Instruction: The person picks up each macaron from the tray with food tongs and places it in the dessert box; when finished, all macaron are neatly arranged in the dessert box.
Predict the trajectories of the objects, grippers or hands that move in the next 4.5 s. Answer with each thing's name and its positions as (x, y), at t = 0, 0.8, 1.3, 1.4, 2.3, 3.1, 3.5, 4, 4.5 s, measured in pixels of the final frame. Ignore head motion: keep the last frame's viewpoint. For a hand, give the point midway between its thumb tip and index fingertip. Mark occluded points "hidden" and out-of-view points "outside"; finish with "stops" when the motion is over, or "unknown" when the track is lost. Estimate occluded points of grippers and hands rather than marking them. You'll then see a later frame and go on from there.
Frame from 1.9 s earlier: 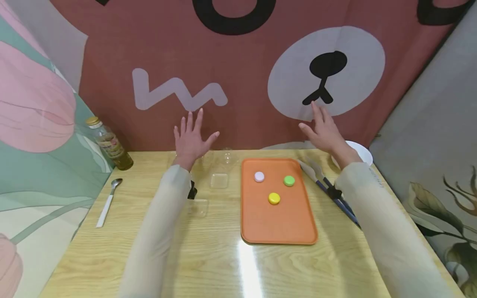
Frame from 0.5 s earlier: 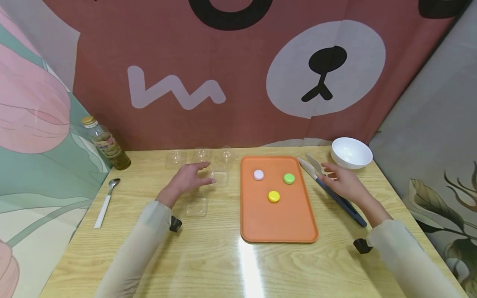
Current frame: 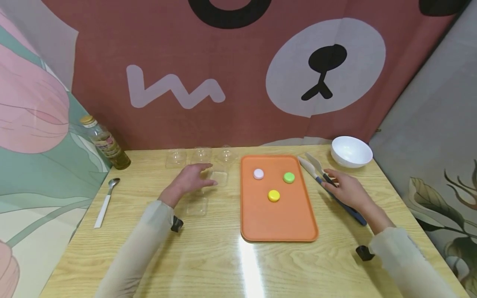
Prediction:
blue-handled tongs with white tips: (327, 185) (327, 185) (326, 183) (326, 182) (326, 182) (328, 178) (325, 177) (319, 182) (317, 188)
right hand: (326, 177) (330, 184) (331, 186) (331, 187) (338, 192) (342, 187) (339, 187) (333, 190) (334, 198)

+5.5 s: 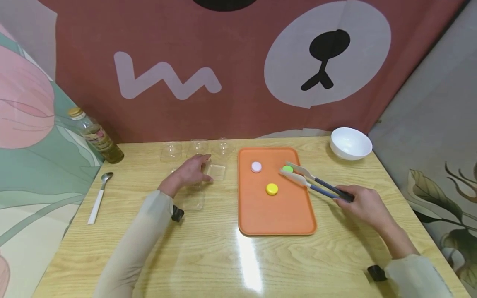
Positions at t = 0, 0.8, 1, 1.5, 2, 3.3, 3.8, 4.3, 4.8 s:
blue-handled tongs with white tips: (320, 186) (320, 186) (319, 185) (316, 183) (303, 178) (272, 169) (267, 170) (264, 169) (261, 169)
green macaron: (288, 170) (287, 170) (287, 169) (283, 166) (269, 163) (239, 159) (234, 160) (231, 160) (229, 161)
right hand: (338, 195) (337, 196) (337, 195) (335, 192) (321, 187) (291, 175) (284, 175) (282, 174) (279, 174)

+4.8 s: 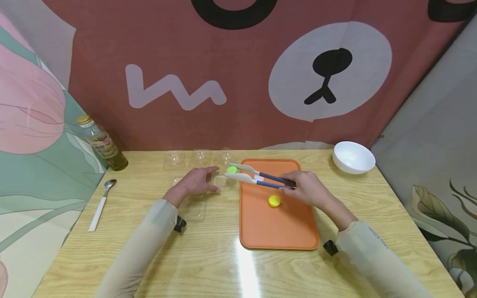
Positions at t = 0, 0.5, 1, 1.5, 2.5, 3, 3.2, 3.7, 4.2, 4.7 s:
blue-handled tongs with white tips: (264, 180) (258, 180) (258, 181) (253, 181) (252, 183) (253, 183) (254, 181) (259, 178) (262, 177) (270, 174)
green macaron: (232, 171) (227, 173) (226, 174) (222, 175) (222, 177) stops
right hand: (281, 184) (275, 186) (273, 186) (269, 186) (268, 187) (268, 187) (270, 186) (276, 183) (280, 182) (288, 181)

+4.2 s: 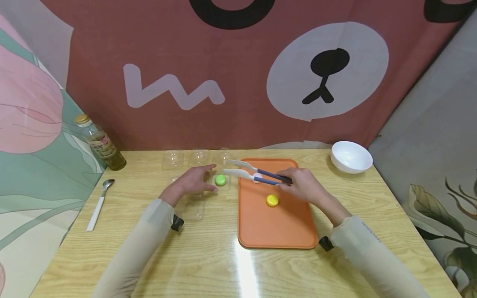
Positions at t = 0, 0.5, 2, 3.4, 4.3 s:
blue-handled tongs with white tips: (260, 176) (268, 174) (285, 179) (285, 186) (283, 179)
left hand: (219, 177) (214, 174) (177, 179) stops
right hand: (278, 182) (286, 180) (304, 186) (303, 193) (301, 185)

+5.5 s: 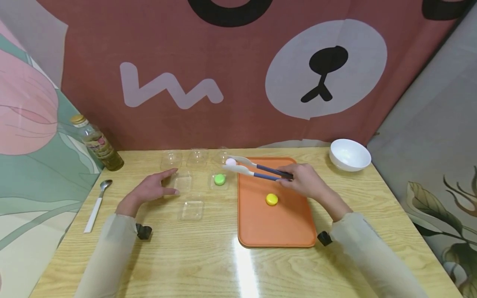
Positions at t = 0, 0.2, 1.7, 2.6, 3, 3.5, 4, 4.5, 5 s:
blue-handled tongs with white tips: (261, 171) (254, 173) (217, 173) (213, 177) (211, 179) (211, 179) (211, 180) (217, 177) (227, 172)
pale pink macaron: (231, 163) (224, 165) (186, 170) (184, 177) (182, 179) stops
right hand: (278, 177) (272, 178) (233, 176) (227, 180) (225, 180) (224, 181) (225, 180) (232, 180) (245, 180)

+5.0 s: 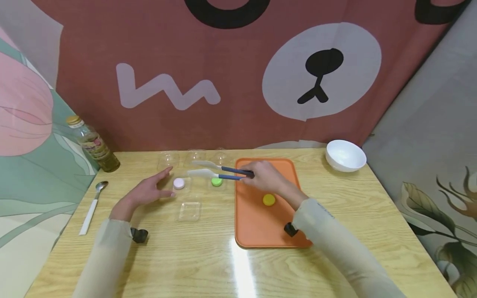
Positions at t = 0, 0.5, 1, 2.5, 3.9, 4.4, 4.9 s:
blue-handled tongs with white tips: (224, 173) (238, 169) (265, 168) (301, 204) (298, 207) (300, 202) (298, 197)
yellow macaron: (269, 199) (269, 199) (269, 199) (269, 199) (269, 198) (270, 192) (269, 186)
left hand: (175, 179) (166, 191) (173, 208) (187, 205) stops
right hand: (242, 180) (256, 175) (282, 175) (320, 210) (318, 213) (319, 210) (319, 205)

